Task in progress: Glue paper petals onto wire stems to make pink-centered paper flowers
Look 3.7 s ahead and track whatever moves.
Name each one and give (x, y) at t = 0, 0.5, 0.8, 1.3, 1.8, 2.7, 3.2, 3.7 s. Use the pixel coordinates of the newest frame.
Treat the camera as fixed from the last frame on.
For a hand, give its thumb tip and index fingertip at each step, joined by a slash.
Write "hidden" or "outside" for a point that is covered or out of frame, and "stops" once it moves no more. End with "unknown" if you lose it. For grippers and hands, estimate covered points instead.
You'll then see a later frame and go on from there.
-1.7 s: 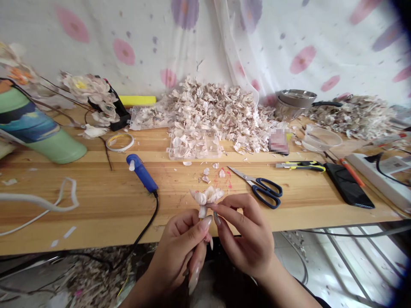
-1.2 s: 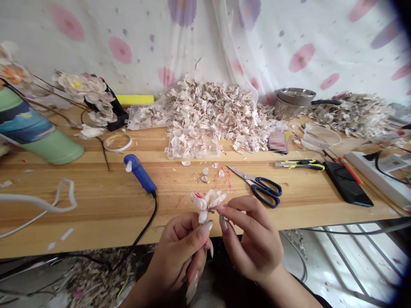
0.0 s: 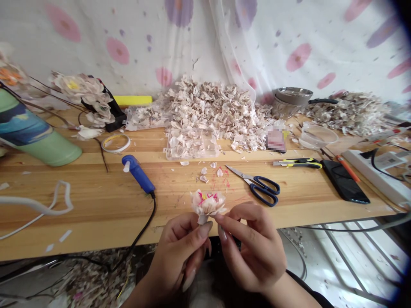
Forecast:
pink-centered paper flower on wire stem: (208, 204) (195, 192) (189, 188) (207, 199) (202, 199) (208, 208) (213, 215) (207, 210)
left hand: (208, 225)/(207, 245) (203, 207)/(201, 228) (193, 198)/(197, 207) (203, 195)/(209, 187) (195, 194)/(204, 186) unknown
right hand: (228, 231)/(215, 217) (233, 217)/(225, 206) (234, 199)/(239, 198) (235, 192)/(239, 196) (233, 190)/(235, 193) (223, 216)/(221, 181) (202, 221)/(198, 195) (197, 216)/(193, 199)

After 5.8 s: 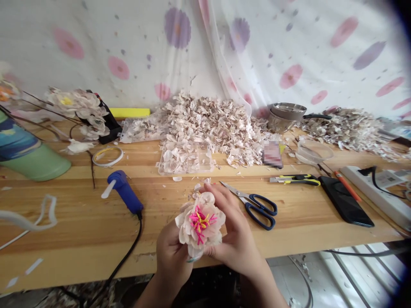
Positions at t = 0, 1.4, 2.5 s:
pink-centered paper flower on wire stem: (200, 223) (195, 225) (144, 201)
left hand: (206, 227)/(202, 230) (194, 226)/(199, 219) (166, 206)/(176, 215)
right hand: (190, 250)/(205, 187) (186, 147)/(187, 145) (192, 168)/(193, 168)

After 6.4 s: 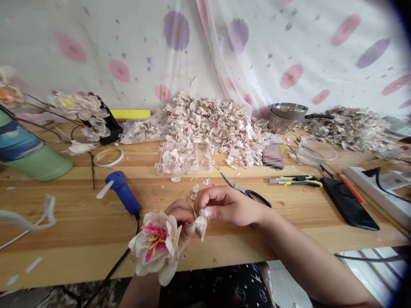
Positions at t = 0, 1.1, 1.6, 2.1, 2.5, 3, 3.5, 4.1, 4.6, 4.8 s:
pink-centered paper flower on wire stem: hidden (149, 241) (187, 242) (187, 213) (204, 234) stops
pale paper petal: (200, 226) (198, 217) (195, 200) (204, 183) (208, 174) (213, 200) (217, 199) (217, 199) (211, 191) (207, 191)
blue-handled scissors: (246, 193) (246, 193) (246, 193) (246, 193) (246, 193) (246, 193) (246, 193) (246, 193) (246, 198) (251, 200)
right hand: (202, 215)/(204, 217) (212, 201)/(203, 199) (199, 205)/(195, 202) (207, 180)/(205, 184) (213, 173)/(206, 176) (222, 206)/(209, 196) (227, 208)/(226, 199) (222, 208)/(214, 198) (252, 208)/(251, 202) (255, 210)/(258, 214)

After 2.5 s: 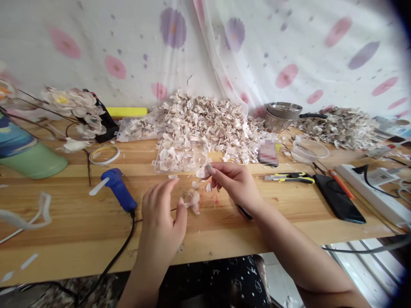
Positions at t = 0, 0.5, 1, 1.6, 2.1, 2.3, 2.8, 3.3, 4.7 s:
pale paper petal: (204, 170) (208, 196) (213, 194) (213, 194) (207, 187) (203, 187) (211, 185) (209, 183) (216, 186)
blue-handled scissors: (242, 209) (242, 209) (242, 209) (242, 209) (241, 194) (246, 196) (251, 202) (225, 221) (225, 223)
left hand: (177, 199)/(179, 181) (203, 199)/(207, 199) (206, 199)/(209, 199) (210, 199)/(215, 191) (203, 193)/(207, 185) (200, 192)/(204, 183) (208, 185)/(209, 175) (208, 188)/(209, 176) (210, 191)/(217, 183)
right hand: (209, 170)/(202, 173) (217, 201)/(204, 192) (222, 203)/(222, 195) (217, 203)/(209, 194) (247, 204)/(246, 198) (249, 206)/(253, 210) (255, 243)/(235, 205) (205, 227)/(213, 221) (204, 231)/(214, 219)

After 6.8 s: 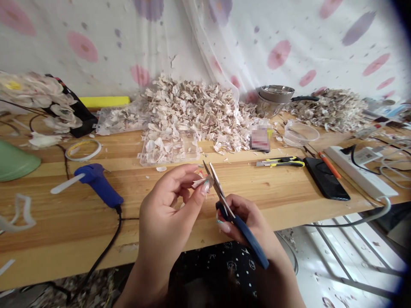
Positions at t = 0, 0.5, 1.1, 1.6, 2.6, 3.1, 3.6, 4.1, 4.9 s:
pale paper petal: (203, 182) (204, 184) (205, 186) (205, 187) (211, 193) (216, 202) (219, 210) (222, 211) (208, 178)
blue-handled scissors: (229, 210) (233, 213) (238, 214) (240, 216) (250, 222) (258, 227) (263, 234) (263, 233) (244, 219)
left hand: (206, 182)/(198, 167) (209, 184)/(200, 169) (210, 188)/(193, 161) (210, 189)/(196, 162) (217, 196)/(205, 167) (223, 204)/(212, 173) (223, 212)/(218, 179) (223, 207)/(217, 179) (213, 183)/(214, 184)
right hand: (213, 229)/(225, 219) (218, 230)/(229, 223) (226, 232)/(236, 227) (229, 237)/(239, 229) (241, 242)/(257, 234) (253, 249)/(268, 238) (261, 257)/(274, 244) (260, 257)/(274, 245) (232, 229)/(256, 231)

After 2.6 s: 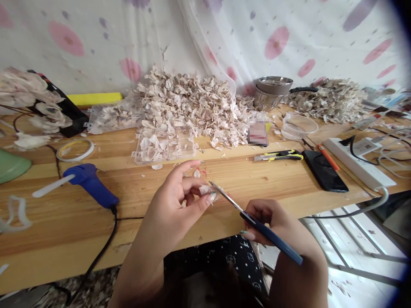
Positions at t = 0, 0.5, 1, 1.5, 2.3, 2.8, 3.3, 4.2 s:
pale paper petal: (207, 190) (212, 199) (215, 207) (218, 208) (202, 175) (198, 177) (198, 179) (197, 181)
blue-handled scissors: (247, 217) (256, 222) (261, 229) (261, 228) (242, 215) (237, 216) (255, 215) (239, 236)
left hand: (212, 193)/(199, 163) (219, 201)/(207, 169) (219, 209)/(214, 175) (219, 204)/(213, 176) (207, 180)/(209, 181) (198, 177)/(203, 178) (195, 181)/(200, 181) (194, 188)/(199, 183)
right hand: (238, 238)/(255, 229) (251, 244)/(266, 233) (258, 252)/(272, 238) (258, 252)/(272, 239) (230, 225)/(254, 226) (227, 230)/(250, 231) (264, 250)/(227, 216) (246, 272)/(236, 245)

